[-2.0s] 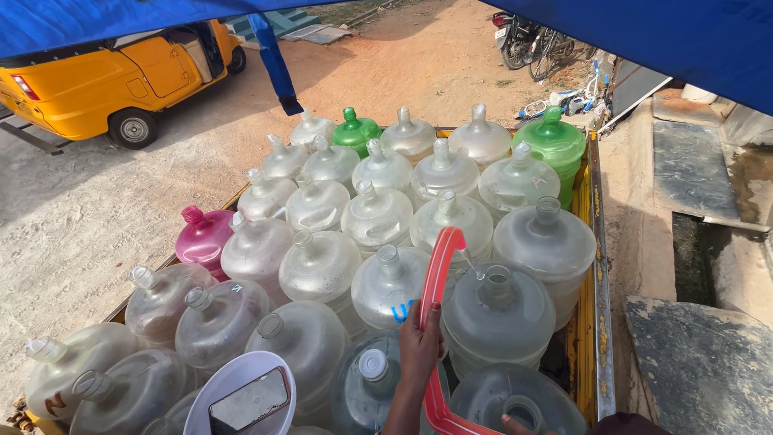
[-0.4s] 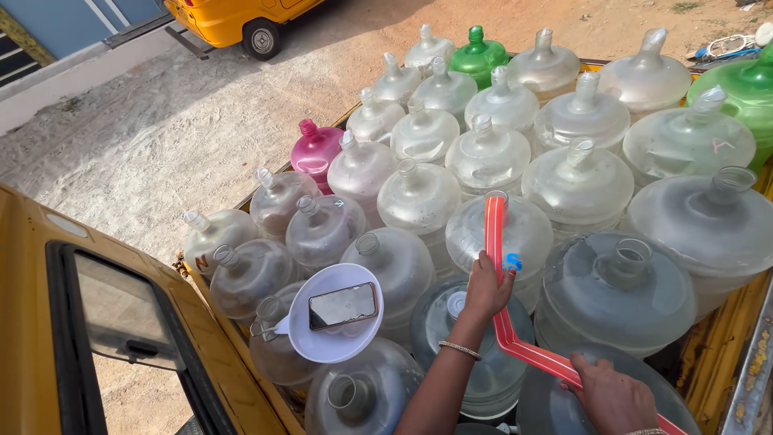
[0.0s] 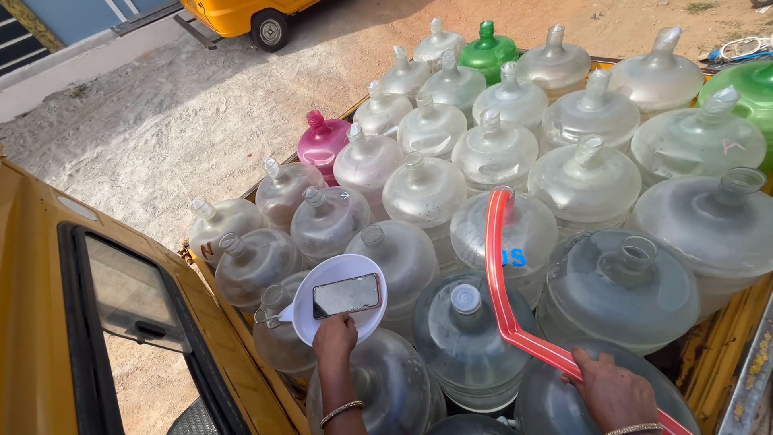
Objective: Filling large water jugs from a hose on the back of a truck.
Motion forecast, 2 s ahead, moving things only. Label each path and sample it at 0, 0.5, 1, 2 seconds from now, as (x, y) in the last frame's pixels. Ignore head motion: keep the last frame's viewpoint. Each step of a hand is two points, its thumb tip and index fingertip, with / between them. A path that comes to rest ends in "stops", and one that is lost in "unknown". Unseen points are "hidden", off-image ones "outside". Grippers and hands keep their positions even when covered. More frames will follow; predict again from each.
red striped hose: (508, 332) (505, 334) (502, 334) (490, 330)
left hand: (347, 317)/(347, 318) (356, 330)/(355, 325) (347, 335)/(344, 328) (544, 324)/(546, 336)
right hand: (563, 378)/(585, 360) (567, 378)/(579, 361) (563, 383)/(578, 363) (553, 362)/(579, 325)

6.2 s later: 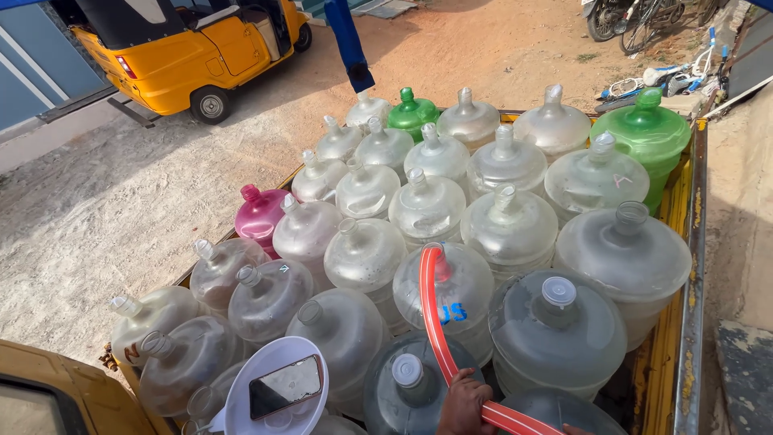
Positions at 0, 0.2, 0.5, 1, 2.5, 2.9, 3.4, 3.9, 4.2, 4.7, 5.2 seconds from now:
red striped hose: (452, 372) (454, 371) (453, 371) (456, 375) (460, 380) (462, 375) (460, 375) (457, 366) (461, 374) (467, 383) (469, 383)
left hand: (494, 414)/(484, 409) (499, 407)/(484, 402) (494, 404)/(484, 402) (500, 410)/(491, 406) (507, 421)/(498, 413) (508, 414)/(497, 412) (504, 415)/(497, 401) (502, 398)/(488, 372) (473, 372)/(452, 323) (456, 333)/(430, 320) (454, 334)/(430, 320)

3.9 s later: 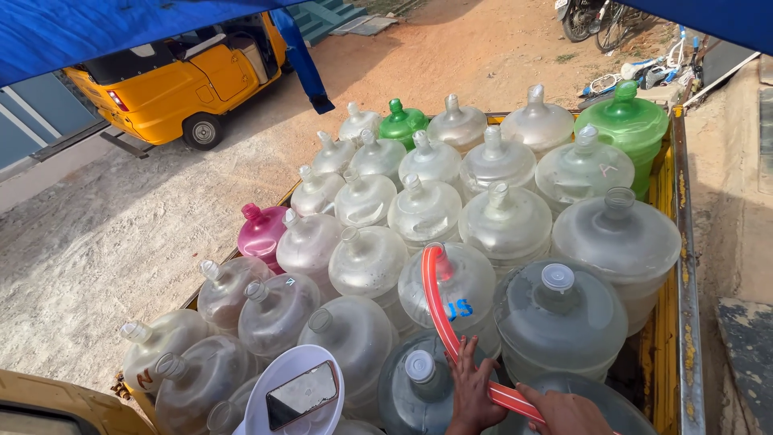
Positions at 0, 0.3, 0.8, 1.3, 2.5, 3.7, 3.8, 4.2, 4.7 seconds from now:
red striped hose: (464, 365) (468, 372) (475, 380) (477, 380) (475, 386) stops
left hand: (510, 393)/(495, 369) (480, 368)/(456, 322) (461, 332)/(435, 321) (459, 333)/(434, 322) (456, 337)/(435, 328) stops
right hand: (535, 427)/(521, 381) (531, 422)/(521, 381) (538, 421)/(530, 379) (527, 418)/(546, 403) (531, 428)/(547, 404) (520, 430)/(551, 407) (516, 428)/(551, 409) (514, 430)/(550, 408) (520, 418)/(551, 415)

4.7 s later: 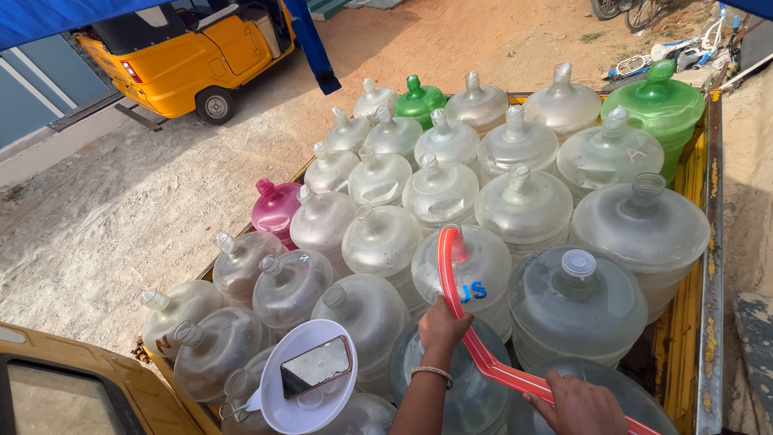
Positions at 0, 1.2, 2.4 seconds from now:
right hand: (529, 396)/(561, 394) (522, 390)/(553, 387) (515, 385)/(548, 385)

